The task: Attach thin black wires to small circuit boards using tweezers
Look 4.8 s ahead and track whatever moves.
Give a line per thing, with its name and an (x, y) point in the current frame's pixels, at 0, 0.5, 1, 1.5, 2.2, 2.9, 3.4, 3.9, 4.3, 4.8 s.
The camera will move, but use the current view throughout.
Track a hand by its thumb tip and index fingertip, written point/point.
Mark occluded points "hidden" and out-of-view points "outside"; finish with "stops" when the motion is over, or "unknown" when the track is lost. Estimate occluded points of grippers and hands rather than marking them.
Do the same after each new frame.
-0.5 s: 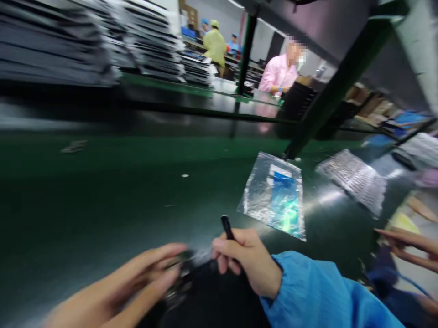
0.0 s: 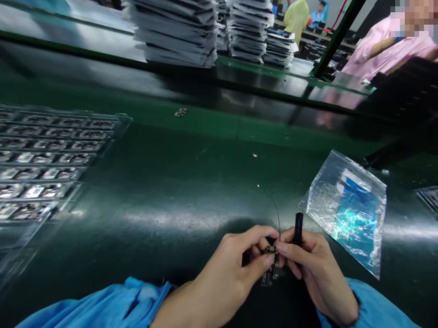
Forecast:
small black circuit board: (270, 265) (270, 270) (269, 267) (269, 270) (266, 283) (264, 271) (267, 276) (266, 278) (268, 281) (266, 283)
thin black wire: (276, 210) (284, 211) (296, 213) (319, 225) (312, 220) (276, 206) (267, 207) (269, 207) stops
black tweezers: (298, 237) (304, 240) (304, 245) (308, 255) (304, 248) (293, 258) (298, 259) (294, 252) stops
left hand: (273, 257)/(284, 245) (276, 258)/(281, 260) (277, 265)/(286, 259) (278, 268)/(290, 265) (280, 267)/(283, 279) (275, 242)/(273, 257) (272, 242)/(268, 257) (275, 242)/(271, 260) (276, 248)/(273, 265) (275, 246)/(274, 265)
right hand: (276, 241)/(277, 253) (279, 249)/(281, 256) (278, 254)/(279, 261) (279, 258)/(277, 263) (276, 257)/(281, 268) (268, 261)/(268, 280) (272, 265)/(279, 290) (274, 264)/(275, 282) (273, 261)/(275, 277) (273, 263)/(274, 280)

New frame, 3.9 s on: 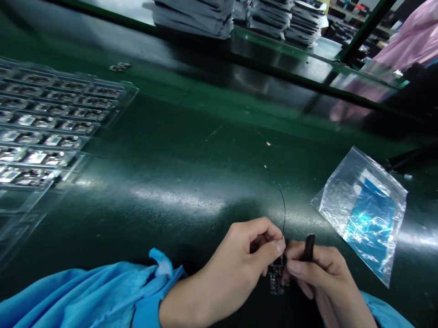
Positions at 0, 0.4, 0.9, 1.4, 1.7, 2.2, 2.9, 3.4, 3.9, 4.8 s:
small black circuit board: (276, 276) (278, 278) (275, 279) (275, 280) (275, 280) (271, 265) (271, 264) (271, 264) (271, 269) (270, 272)
black tweezers: (308, 252) (306, 249) (304, 251) (304, 250) (302, 250) (353, 260) (342, 273) (341, 272) (334, 258) (330, 255)
left hand: (288, 240)/(282, 257) (288, 246)/(284, 263) (286, 243)/(285, 263) (287, 243)/(287, 266) (288, 244)/(287, 269) (278, 232)/(276, 252) (278, 236)/(278, 257) (278, 235)/(278, 254) (279, 235)/(279, 259) (279, 237)/(279, 259)
right hand: (285, 262)/(285, 281) (284, 258)/(285, 275) (283, 260)/(282, 278) (281, 261)/(283, 283) (282, 259)/(282, 282) (329, 265)/(319, 252) (304, 261)/(301, 254) (306, 261)/(303, 255) (312, 251)/(308, 247) (312, 250)/(307, 247)

